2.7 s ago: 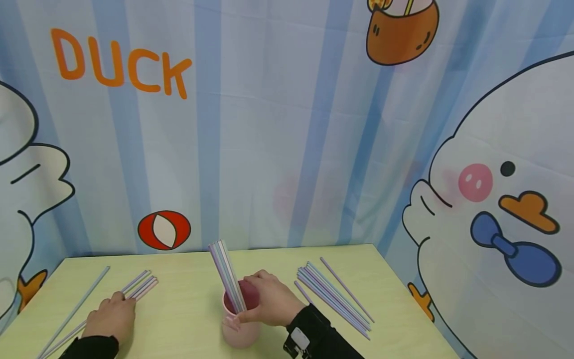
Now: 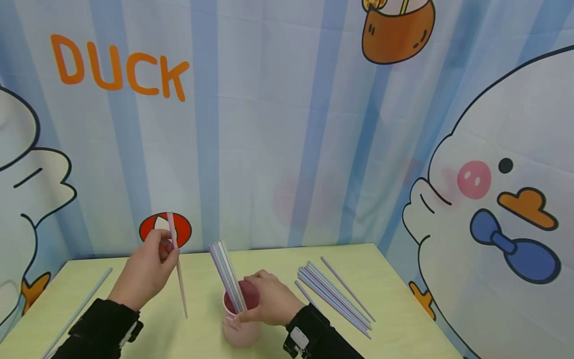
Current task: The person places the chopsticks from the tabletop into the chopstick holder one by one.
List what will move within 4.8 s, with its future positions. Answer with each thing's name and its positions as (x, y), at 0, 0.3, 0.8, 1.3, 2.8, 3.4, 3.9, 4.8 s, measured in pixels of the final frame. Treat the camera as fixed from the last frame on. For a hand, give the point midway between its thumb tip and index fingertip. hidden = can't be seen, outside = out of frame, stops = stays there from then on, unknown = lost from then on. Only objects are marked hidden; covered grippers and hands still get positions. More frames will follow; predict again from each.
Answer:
pink chopstick: (178, 265) (186, 249) (203, 253) (215, 269) (221, 278) stops
pale green chopstick: (120, 305) (120, 305) (120, 305) (120, 305) (120, 305) (120, 305) (120, 305) (139, 293)
left hand: (184, 240) (187, 228) (203, 231) (211, 245) (222, 267) (174, 281) (144, 298) (144, 300)

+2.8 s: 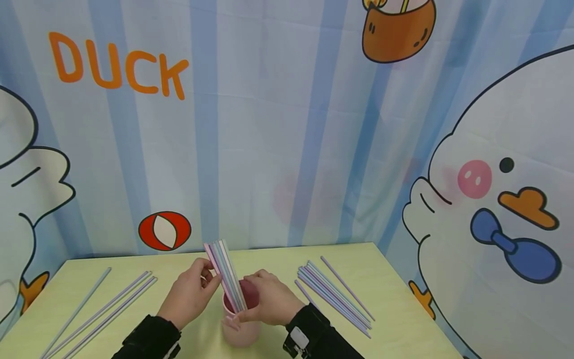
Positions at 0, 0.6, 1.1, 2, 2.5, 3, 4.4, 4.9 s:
pale green chopstick: (113, 315) (113, 315) (113, 315) (140, 295) (147, 304) (156, 308) (188, 256) (200, 254)
left hand: (222, 266) (174, 281) (143, 298) (143, 300) (151, 305) (160, 300) (186, 231) (196, 229)

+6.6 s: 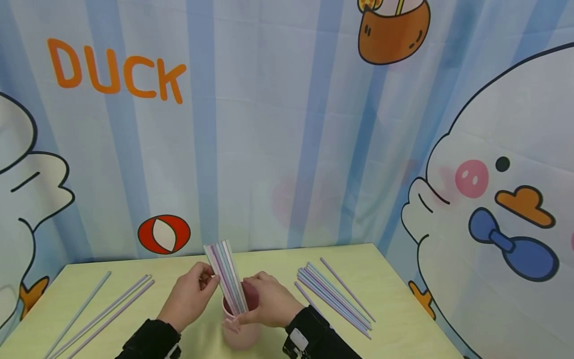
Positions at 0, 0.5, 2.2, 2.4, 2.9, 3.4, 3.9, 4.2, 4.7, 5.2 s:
purple chopstick: (111, 319) (111, 319) hidden (141, 302) (152, 310) (155, 297) (149, 300) (163, 277) (185, 255) (201, 255)
left hand: (222, 268) (208, 275) unknown

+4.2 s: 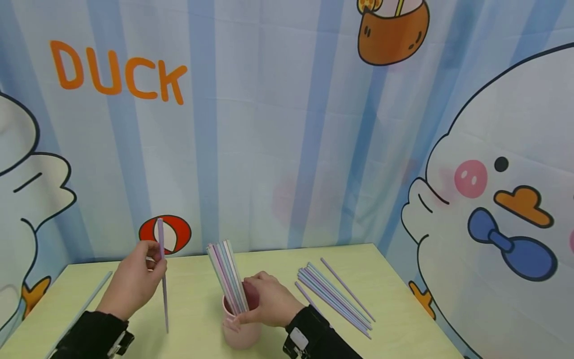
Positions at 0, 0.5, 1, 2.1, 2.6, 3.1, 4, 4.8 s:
purple chopstick: (164, 276) (185, 254) (201, 254) (218, 277) (222, 281) (221, 281) (221, 281) hidden
pale blue chopstick: (116, 310) (116, 310) (116, 310) (116, 310) (116, 310) (116, 310) (116, 310) (132, 304)
left hand: (173, 250) (187, 232) (201, 233) (221, 265) (225, 274) (211, 280) (136, 296) unknown

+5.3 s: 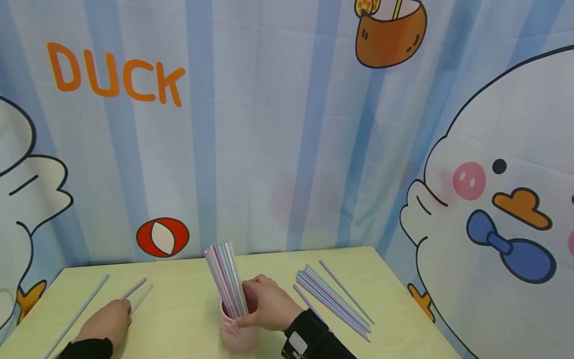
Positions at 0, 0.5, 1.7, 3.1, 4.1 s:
pale blue chopstick: (135, 306) (149, 311) (164, 271) (213, 270) (217, 283)
left hand: (141, 309) (150, 302) (172, 253) (208, 246) (221, 275)

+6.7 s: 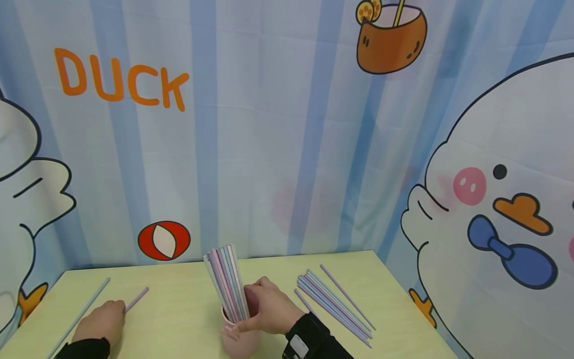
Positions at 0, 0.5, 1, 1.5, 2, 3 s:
purple chopstick: (129, 306) (138, 312) (147, 308) (147, 304) (170, 274) (208, 272)
left hand: (136, 308) (144, 309) (155, 298) (162, 273) (177, 248) (206, 248)

